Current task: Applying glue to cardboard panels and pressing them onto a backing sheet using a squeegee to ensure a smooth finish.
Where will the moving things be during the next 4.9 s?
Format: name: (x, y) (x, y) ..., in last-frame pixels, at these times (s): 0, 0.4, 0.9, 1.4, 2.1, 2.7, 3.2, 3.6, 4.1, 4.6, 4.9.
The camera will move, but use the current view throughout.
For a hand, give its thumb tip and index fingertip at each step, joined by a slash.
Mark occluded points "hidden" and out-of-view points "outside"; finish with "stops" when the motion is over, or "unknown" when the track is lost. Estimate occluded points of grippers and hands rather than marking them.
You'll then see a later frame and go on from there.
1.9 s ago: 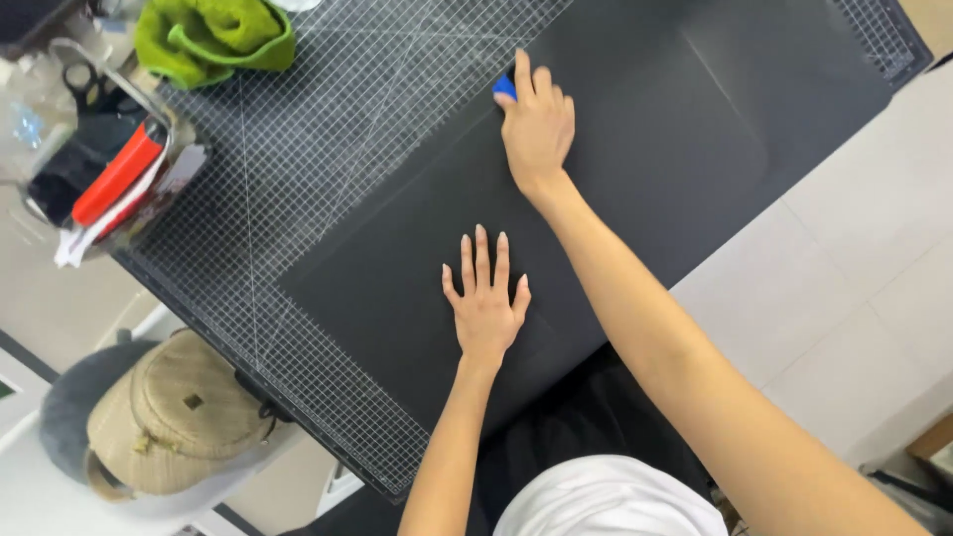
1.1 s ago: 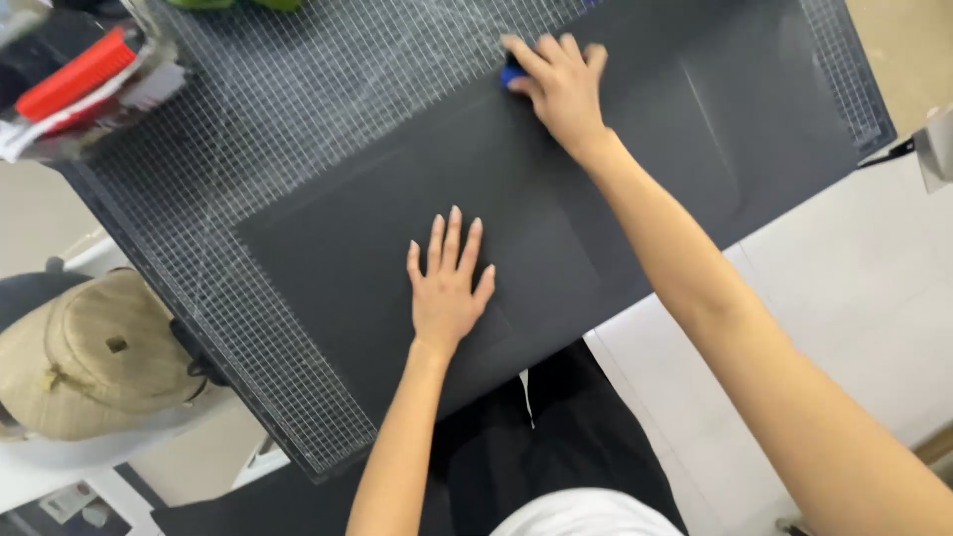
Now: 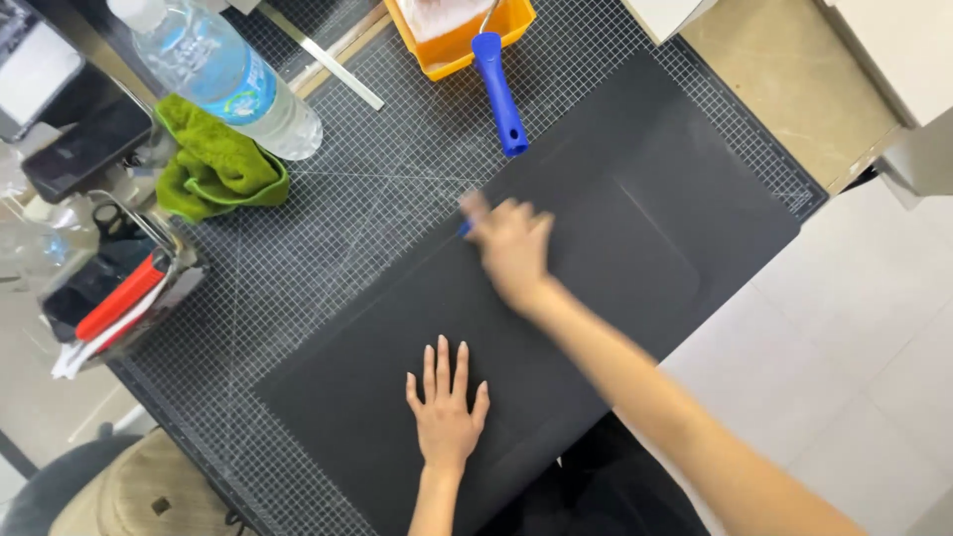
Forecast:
blue squeegee: (471, 228) (491, 239) (634, 196) (603, 287) (688, 287) (706, 266) (676, 320) (601, 398) (562, 422) (550, 400) (535, 419)
left hand: (484, 383)/(464, 346) (486, 382)/(467, 343) (489, 383)/(470, 346) (489, 378)/(472, 341) (482, 389)/(464, 351) (482, 386)/(465, 349) (485, 385)/(468, 347) (484, 385)/(468, 346) (398, 402)/(378, 378) (363, 446)/(329, 428) (363, 445)/(329, 426)
right hand: (484, 219)/(488, 185) (505, 238)/(514, 210) (614, 207)/(641, 176) (616, 286)/(645, 259) (690, 292)/(713, 267) (705, 271)/(714, 241) (670, 315)/(712, 304) (597, 387)/(637, 372) (561, 427)/(563, 394) (539, 412)/(546, 384) (525, 425)/(536, 398)

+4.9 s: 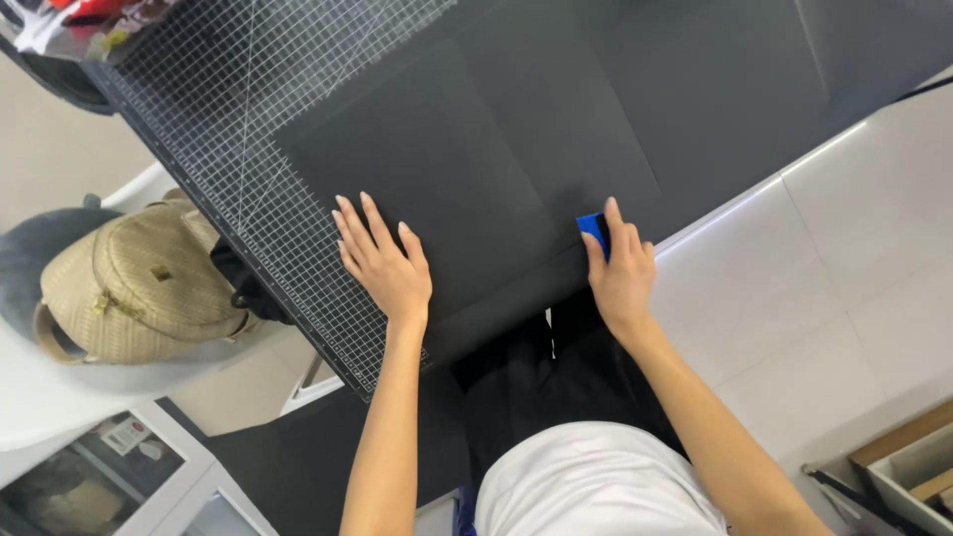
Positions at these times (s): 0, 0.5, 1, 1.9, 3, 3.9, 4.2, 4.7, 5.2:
blue squeegee: (594, 232) (572, 239) (484, 79) (552, 247) outside (398, 156) (425, 310) (419, 203) (413, 84)
left hand: (402, 226)/(367, 197) (402, 227)/(365, 197) (398, 229)/(362, 199) (404, 227)/(368, 196) (407, 248)/(398, 222) (548, 335)/(557, 309) (552, 341)/(562, 313) (556, 340)/(557, 314) (437, 211)/(392, 176)
right hand: (580, 239)/(603, 207) (564, 243)/(584, 216) (482, 89)/(492, 39) (550, 268)/(552, 245) (476, 8)/outside (405, 156)/(385, 130) (422, 276)/(395, 255) (390, 297)/(366, 285) (441, 71)/(463, 30)

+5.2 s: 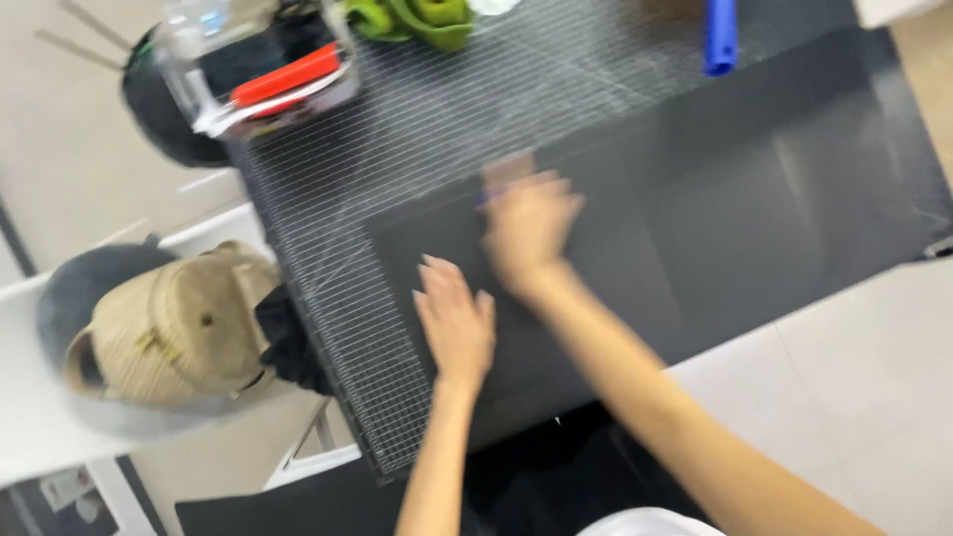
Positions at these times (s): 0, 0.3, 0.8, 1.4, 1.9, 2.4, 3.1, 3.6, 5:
blue squeegee: (488, 197) (656, 114) (608, 188) (753, 213) (633, 249) (512, 285) (627, 219) (493, 184) (537, 269)
left hand: (486, 302)/(456, 266) (474, 270)/(432, 236) (478, 266)/(436, 235) (475, 268)/(437, 237) (439, 277)/(427, 248) (421, 321)/(408, 285) (441, 322)/(429, 283) (433, 330)/(388, 288) (422, 328)/(383, 287)
right hand: (513, 191)/(538, 166) (653, 122)/(690, 98) (605, 199)/(633, 181) (711, 230)/(744, 214) (532, 331)/(536, 314) (508, 291)/(531, 278) (606, 227)/(634, 198) (485, 191)/(529, 167) (523, 270)/(544, 249)

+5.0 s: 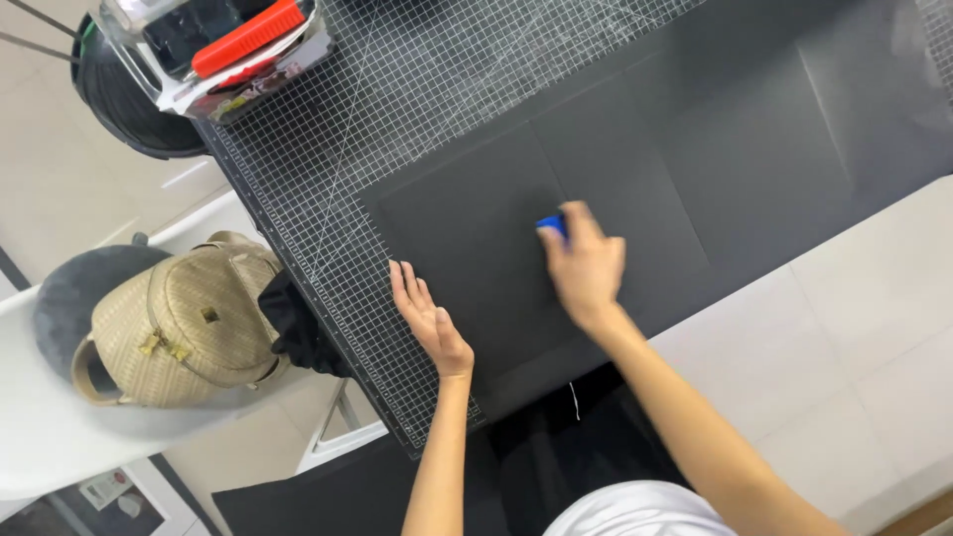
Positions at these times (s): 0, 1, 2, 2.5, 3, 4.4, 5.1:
blue squeegee: (554, 228) (544, 231) (504, 325) (818, 194) (876, 173) (806, 105) (797, 152)
left hand: (441, 305)/(393, 266) (443, 303)/(395, 264) (406, 292)/(407, 257) (468, 284)/(448, 255) (781, 204)/(766, 162) (838, 200)/(779, 153) (817, 213)/(745, 177)
right hand: (539, 230)/(560, 205) (537, 230)/(556, 206) (497, 329)/(511, 301) (769, 197)/(809, 174) (813, 187)/(817, 154) (763, 98)/(751, 71) (760, 151)/(740, 134)

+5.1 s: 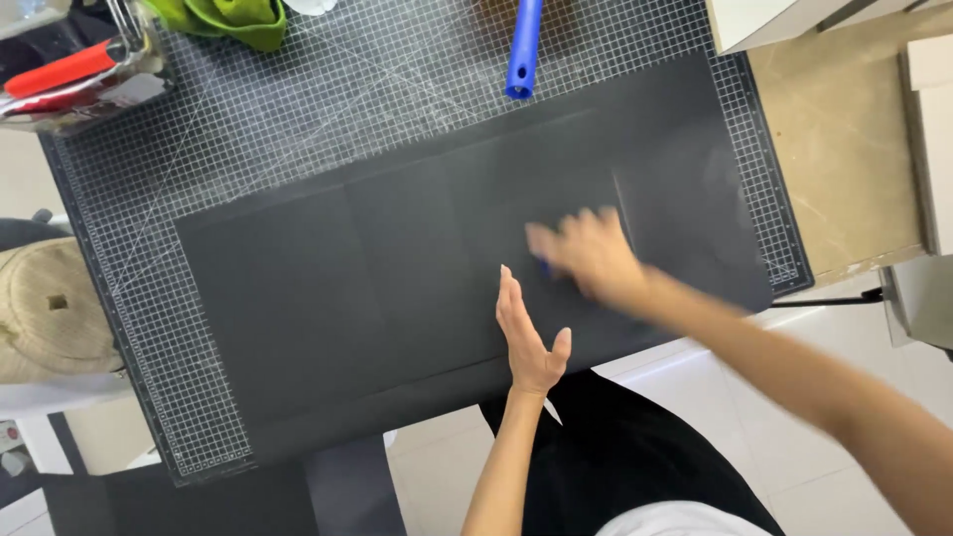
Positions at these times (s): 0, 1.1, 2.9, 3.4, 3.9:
blue squeegee: (546, 265) (511, 117) hidden (817, 221) (817, 221)
large black backing sheet with panels: (469, 261) (469, 261) (565, 290) (764, 418) outside
left hand: (567, 328)/(511, 278) (529, 330)/(467, 303) (465, 429)/(462, 413) (598, 320)/(610, 262) outside
right hand: (558, 254)/(534, 234) (513, 136)/(501, 100) (790, 286)/(781, 250) unknown

